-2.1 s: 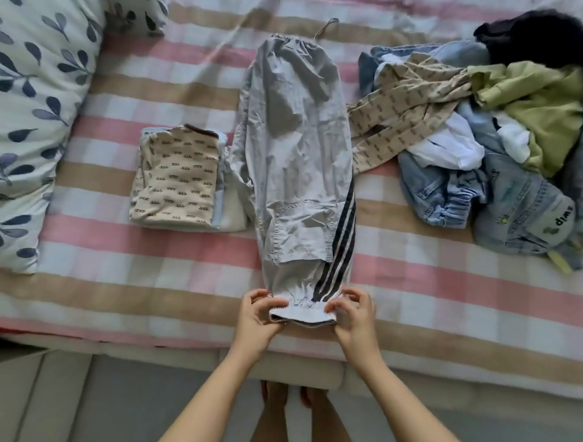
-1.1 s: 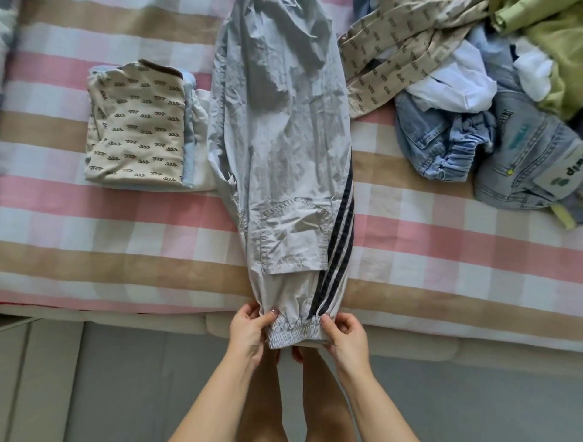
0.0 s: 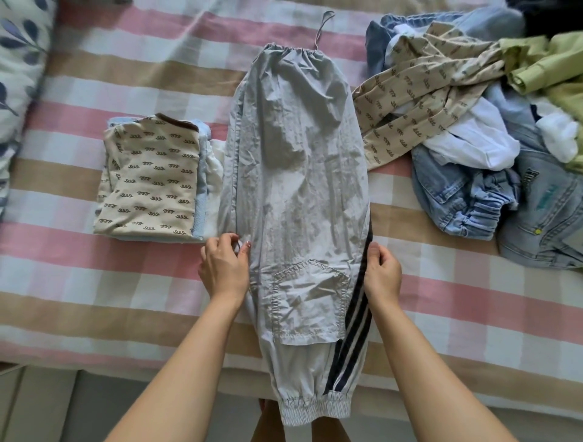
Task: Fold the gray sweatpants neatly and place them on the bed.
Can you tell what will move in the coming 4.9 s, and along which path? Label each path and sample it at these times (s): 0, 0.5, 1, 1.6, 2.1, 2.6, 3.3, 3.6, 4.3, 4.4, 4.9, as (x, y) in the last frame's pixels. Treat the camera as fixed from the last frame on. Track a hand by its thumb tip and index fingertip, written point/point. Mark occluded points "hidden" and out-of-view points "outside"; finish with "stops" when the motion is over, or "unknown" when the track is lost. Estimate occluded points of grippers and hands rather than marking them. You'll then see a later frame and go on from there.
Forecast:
gray sweatpants with black stripes: (301, 219) (295, 221) (290, 234) (295, 242) (291, 210) (296, 193) (293, 218) (294, 214) (293, 212) (294, 217) (289, 176)
left hand: (244, 241)/(234, 239) (222, 245)/(220, 248) (228, 259)/(229, 272) (246, 154)/(234, 149) (238, 95)/(242, 89) (281, 99)/(277, 67) (254, 218)/(245, 190) (266, 321)/(284, 304) (281, 351)/(277, 348) (276, 336)/(278, 337) (249, 203)/(255, 218)
right hand: (372, 240)/(359, 252) (360, 243)/(360, 248) (344, 236)/(347, 241) (333, 136)/(329, 141) (328, 84)/(329, 78) (295, 102)/(299, 71) (343, 224)/(353, 196) (339, 315)/(332, 297) (341, 351)/(333, 337) (341, 339)/(342, 335) (322, 183)/(336, 204)

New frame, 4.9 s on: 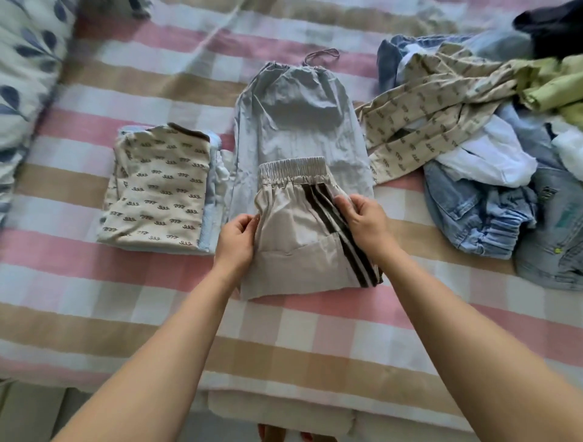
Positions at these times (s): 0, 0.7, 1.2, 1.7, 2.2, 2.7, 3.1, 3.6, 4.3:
gray sweatpants with black stripes: (301, 187) (303, 184) (313, 244) (313, 244) (315, 250) (316, 243) (317, 295) (314, 309) (314, 310)
left hand: (258, 214)/(265, 229) (268, 226)/(266, 237) (275, 309)/(269, 322) (320, 290)/(320, 251) (282, 164)/(271, 140) (289, 136)/(287, 130) (260, 270)/(266, 253) (250, 321)/(277, 307) (252, 252)/(238, 244)
right hand: (334, 195)/(349, 217) (347, 222)/(352, 236) (360, 308)/(369, 309) (327, 297)/(337, 261) (353, 166)/(370, 144) (359, 150)/(363, 146) (387, 282)/(387, 270) (394, 354)/(367, 326) (379, 268)/(392, 261)

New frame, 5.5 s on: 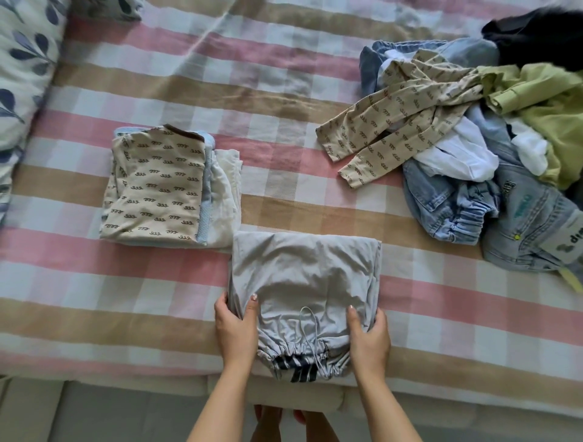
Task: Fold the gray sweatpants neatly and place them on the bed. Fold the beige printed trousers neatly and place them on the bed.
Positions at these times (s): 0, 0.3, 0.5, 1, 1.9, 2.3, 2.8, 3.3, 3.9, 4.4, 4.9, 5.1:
gray sweatpants with black stripes: (305, 296) (300, 300) (238, 247) (158, 177) (163, 179) stops
beige printed trousers: (405, 111) (405, 111) (405, 111) (405, 111) (405, 111) (405, 111) (419, 107) (359, 246) (354, 264) (344, 294) (342, 304) (355, 305)
left hand: (253, 294)/(232, 291) (247, 294)/(246, 293) (159, 250)/(156, 250) (88, 171)/(86, 181) (265, 127)/(273, 124) (410, 135)/(419, 129) (418, 94)/(421, 97) (288, 250)/(292, 258) (373, 299)/(375, 285) (304, 318)/(317, 314) (337, 254)/(342, 236) (353, 255)/(361, 241)
right hand: (348, 306)/(360, 304) (339, 311)/(342, 317) (284, 272)/(287, 271) (197, 187)/(206, 186) (269, 154)/(268, 132) (434, 147)/(430, 134) (444, 118)/(441, 129) (399, 286)/(391, 296) (397, 301)/(397, 289) (394, 343)/(376, 327) (347, 232)/(350, 230) (369, 238)/(374, 228)

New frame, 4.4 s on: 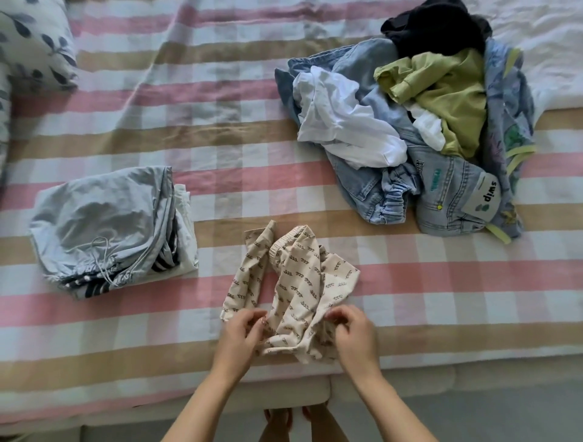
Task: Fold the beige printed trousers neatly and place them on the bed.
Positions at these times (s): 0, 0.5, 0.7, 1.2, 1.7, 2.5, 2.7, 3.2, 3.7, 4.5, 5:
beige printed trousers: (296, 292) (299, 301) (294, 300) (249, 387) outside hidden hidden outside hidden hidden hidden
left hand: (262, 320)/(271, 315) (284, 257)/(287, 240) (282, 256)/(285, 243) (191, 277)/(130, 215) unknown
right hand: (341, 325)/(324, 315) (289, 235)/(292, 233) (290, 240)/(290, 231) (174, 252)/(161, 229) unknown

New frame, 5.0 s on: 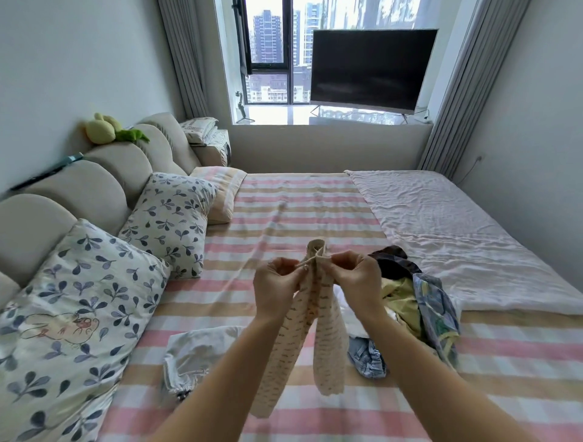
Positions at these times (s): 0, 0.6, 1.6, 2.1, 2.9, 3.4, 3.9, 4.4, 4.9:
beige printed trousers: (310, 319) (316, 336) (296, 287) (282, 225) (283, 365) (284, 367) (287, 382) (289, 386) (288, 390)
left hand: (308, 267)/(303, 268) (297, 268)/(321, 275) (280, 227)/(281, 223) (266, 210)/(266, 206) outside outside outside (265, 415)/(261, 408) (266, 395)/(264, 394)
right hand: (320, 258)/(323, 263) (311, 285)/(320, 274) (321, 225)/(320, 222) (308, 213)/(309, 208) (313, 436)/outside outside outside (319, 413)/(319, 418) (308, 381)/(310, 382)

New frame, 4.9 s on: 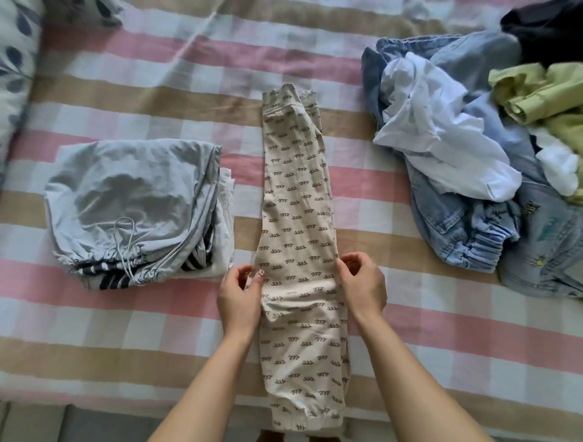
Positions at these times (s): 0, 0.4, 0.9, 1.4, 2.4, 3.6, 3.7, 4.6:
beige printed trousers: (298, 255) (296, 257) (299, 237) (299, 224) (295, 207) (298, 231) (298, 234) (303, 240)
left hand: (259, 271)/(255, 267) (273, 180)/(274, 181) (268, 114)/(265, 113) (281, 96)/(284, 94) (288, 95)/(294, 82) (274, 369)/(283, 357) (281, 365)/(283, 358) (274, 238)/(273, 253)
right hand: (338, 257)/(339, 258) (317, 179)/(325, 179) (317, 108)/(313, 114) (306, 90)/(306, 103) (318, 94)/(315, 78) (341, 376)/(323, 363) (334, 379)/(325, 363) (324, 244)/(325, 250)

